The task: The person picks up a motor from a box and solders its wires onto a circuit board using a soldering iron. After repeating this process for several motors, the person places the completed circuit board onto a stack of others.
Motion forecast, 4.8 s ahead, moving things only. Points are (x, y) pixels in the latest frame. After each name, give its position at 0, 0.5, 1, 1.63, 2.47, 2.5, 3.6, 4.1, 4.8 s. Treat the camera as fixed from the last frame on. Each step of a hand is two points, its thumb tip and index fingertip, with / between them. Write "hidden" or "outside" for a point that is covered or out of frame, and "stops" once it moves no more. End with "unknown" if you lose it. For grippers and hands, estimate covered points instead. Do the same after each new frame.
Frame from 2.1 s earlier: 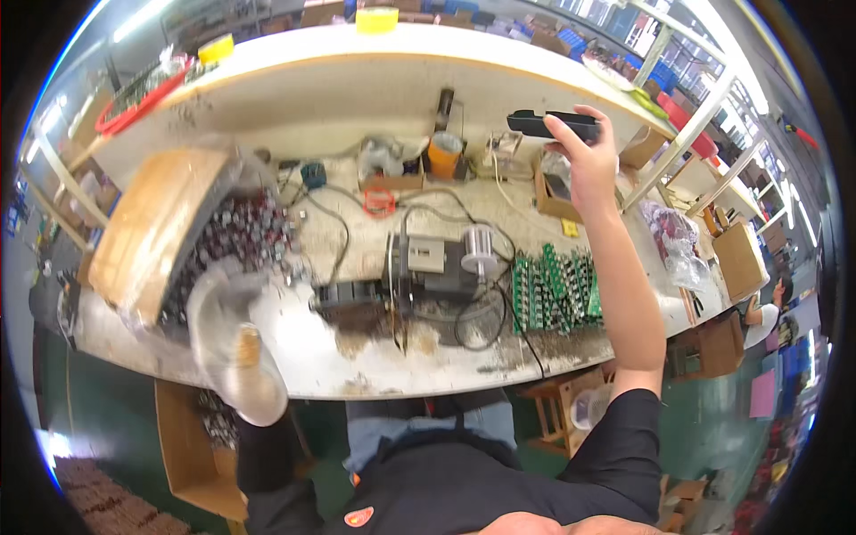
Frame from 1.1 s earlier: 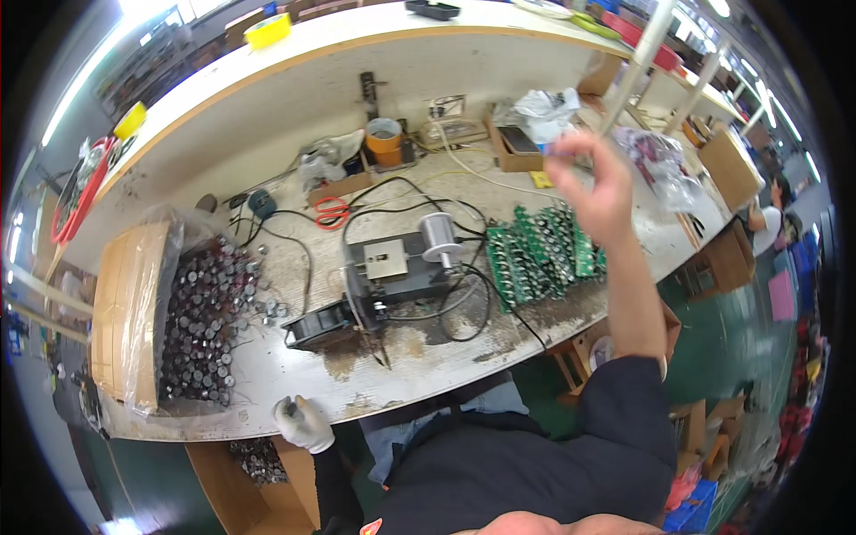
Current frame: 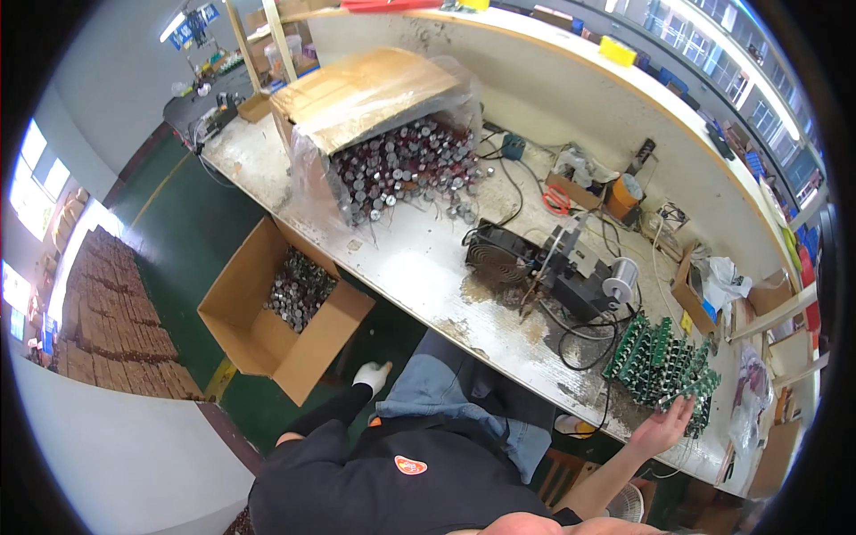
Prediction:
green circuit board strip: (690, 389) (687, 345) (632, 376) (592, 364) (606, 392) (607, 390) (571, 384) (544, 397) (540, 372)
small silver motor with wires: hidden hidden hidden hidden hidden hidden (435, 253) (437, 269) (441, 290)
left hand: (392, 362)/(380, 373) (402, 386)/(405, 396) (382, 340)/(383, 342) (384, 131)/(357, 125) (431, 182)/(414, 171) (427, 178)/(412, 164) (435, 234)/(431, 228) (432, 268)/(434, 264) (454, 315)/(454, 315)
right hand: (681, 401)/(693, 392) (675, 357)/(694, 350) (621, 389)/(644, 373) (571, 376)/(597, 363) (597, 401)/(615, 388) (599, 399)/(616, 387) (578, 384)/(585, 381) (553, 393)/(560, 390) (544, 368)/(552, 364)

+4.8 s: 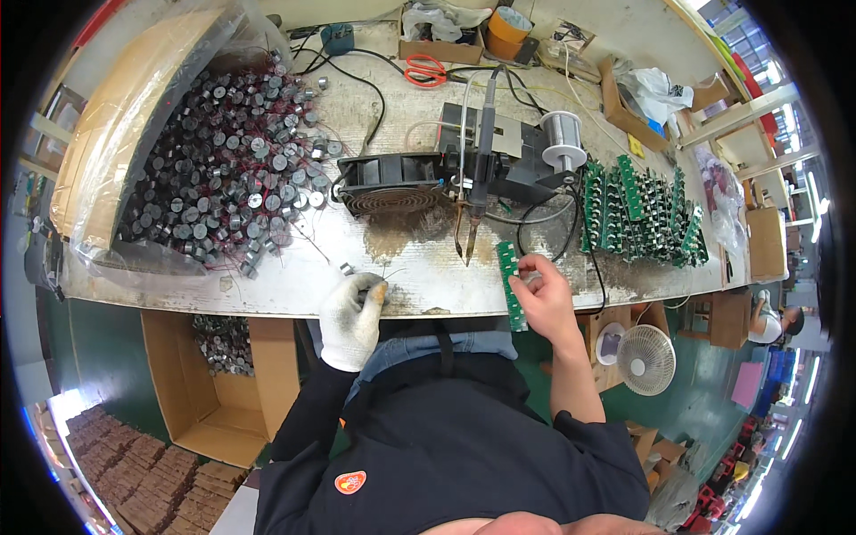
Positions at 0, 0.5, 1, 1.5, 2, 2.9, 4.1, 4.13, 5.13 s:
green circuit board strip: (512, 286) (489, 305) (472, 309) (471, 308) (470, 304) (470, 308) (488, 273) (489, 273) (481, 268)
small silver motor with wires: (346, 269) (365, 279) (393, 264) (394, 266) hidden hidden (413, 223) stops
small silver motor with wires: hidden hidden hidden hidden hidden hidden (321, 196) (322, 196) (363, 244)
left hand: (380, 287)/(379, 286) (412, 283)/(415, 282) (444, 281)/(441, 287) (446, 279)/(443, 283) (445, 275)/(445, 278) (451, 271)/(446, 280) (325, 213)/(314, 207) (322, 214)/(314, 209) (359, 255)/(359, 246)
right hand: (515, 281)/(520, 270) (491, 299)/(494, 285) (475, 301)/(476, 287) (473, 302)/(476, 287) (473, 296)/(477, 282) (472, 300)/(476, 285) (490, 269)/(493, 244) (489, 271)/(494, 245) (479, 288)/(493, 245)

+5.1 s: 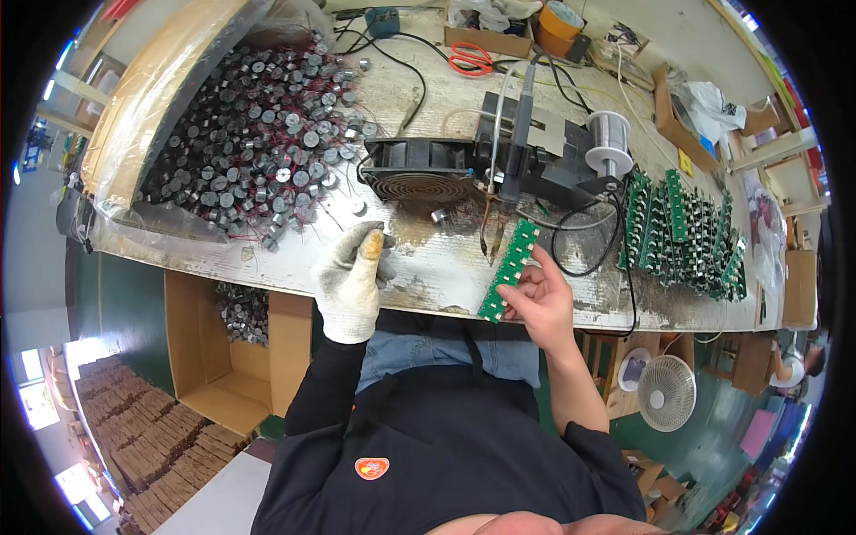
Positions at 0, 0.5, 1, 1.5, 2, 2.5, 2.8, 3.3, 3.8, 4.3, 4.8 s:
green circuit board strip: (510, 270) (493, 288) (491, 293) (491, 292) (490, 295) stops
small silver motor with wires: (388, 229) (409, 259) (414, 256) (418, 253) (423, 250) stops
left hand: (379, 240)/(382, 231) (464, 281)/(463, 281) (473, 271)/(472, 278) (471, 270)/(470, 276) (471, 273)/(469, 278) (471, 272)/(474, 276) (471, 278)/(475, 281) (465, 265)/(472, 268) stops
right hand: (503, 292)/(526, 248) (493, 310)/(510, 260) (489, 318)/(505, 265) (489, 316)/(503, 263) (488, 319)/(503, 267) stops

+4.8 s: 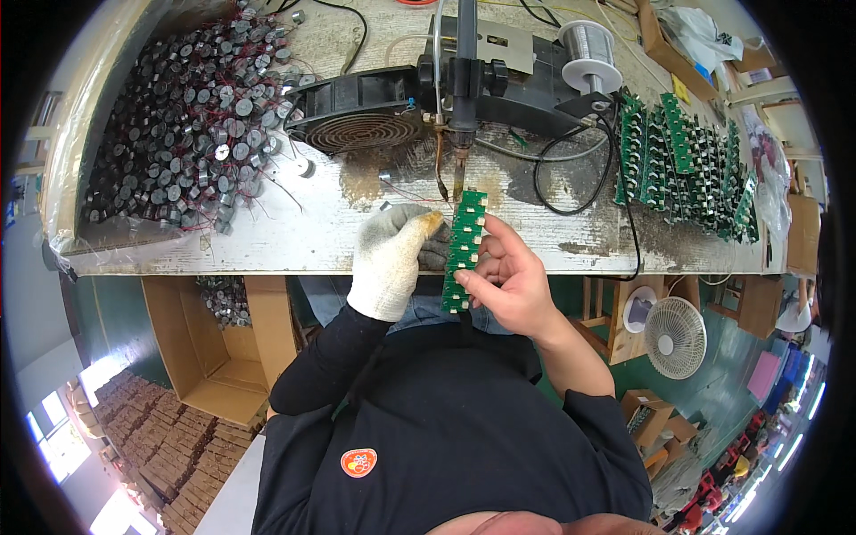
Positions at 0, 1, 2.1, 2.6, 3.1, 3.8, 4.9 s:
green circuit board strip: (464, 251) (478, 225) (471, 227) stops
small silver motor with wires: (384, 177) (393, 161) (390, 161) (385, 163) (390, 160) stops
small silver motor with wires: (385, 206) (388, 182) stops
small silver motor with wires: (305, 167) hidden (347, 219) (371, 214) hidden hidden hidden
left hand: (430, 214)/(438, 221) (322, 172)/(298, 164) (404, 223)/(409, 220) (439, 234)/(440, 232) (436, 229)/(436, 230) stops
right hand: (464, 278)/(476, 216) (477, 245)/(495, 192) (469, 257)/(489, 193) stops

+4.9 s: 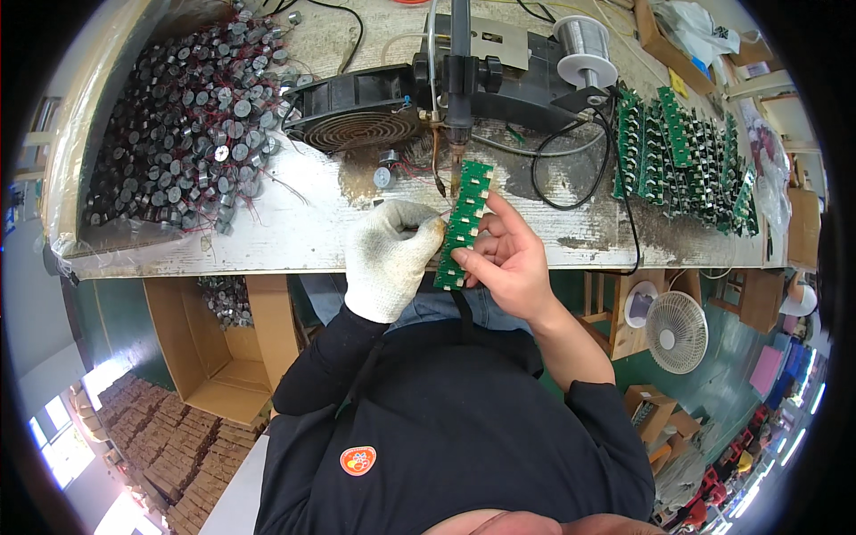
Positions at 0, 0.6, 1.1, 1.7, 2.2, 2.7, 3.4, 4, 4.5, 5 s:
left hand: (434, 222)/(432, 223) (433, 220)/(432, 218) (434, 221)/(432, 222) (435, 219)/(434, 222) (434, 219)/(433, 221) (427, 240)/(430, 236) (435, 251)/(437, 246) (442, 257)/(443, 246) (448, 254)/(446, 246) (438, 231)/(438, 234)

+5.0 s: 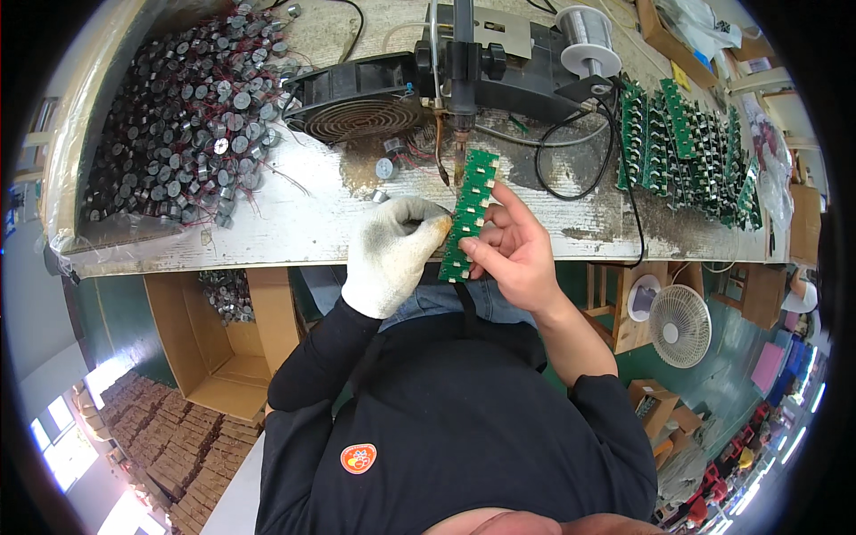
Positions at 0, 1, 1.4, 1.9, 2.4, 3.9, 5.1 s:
green circuit board strip: (469, 215) (468, 211) (467, 213) (466, 219) (467, 216) (481, 196) (474, 197)
small silver motor with wires: (380, 197) hidden hidden hidden hidden (379, 170) (372, 173)
left hand: (441, 221)/(441, 224) (439, 208)/(439, 211) (438, 210)/(440, 214) (438, 207)/(434, 215) (442, 204)/(435, 210) (306, 183)/(302, 177) (442, 215)/(438, 217)
right hand: (469, 246)/(486, 181) (466, 242)/(484, 177) (465, 244)/(484, 180) (466, 250)/(484, 183) (466, 249)/(486, 182) (482, 222)/(499, 168) (472, 247)/(487, 181)

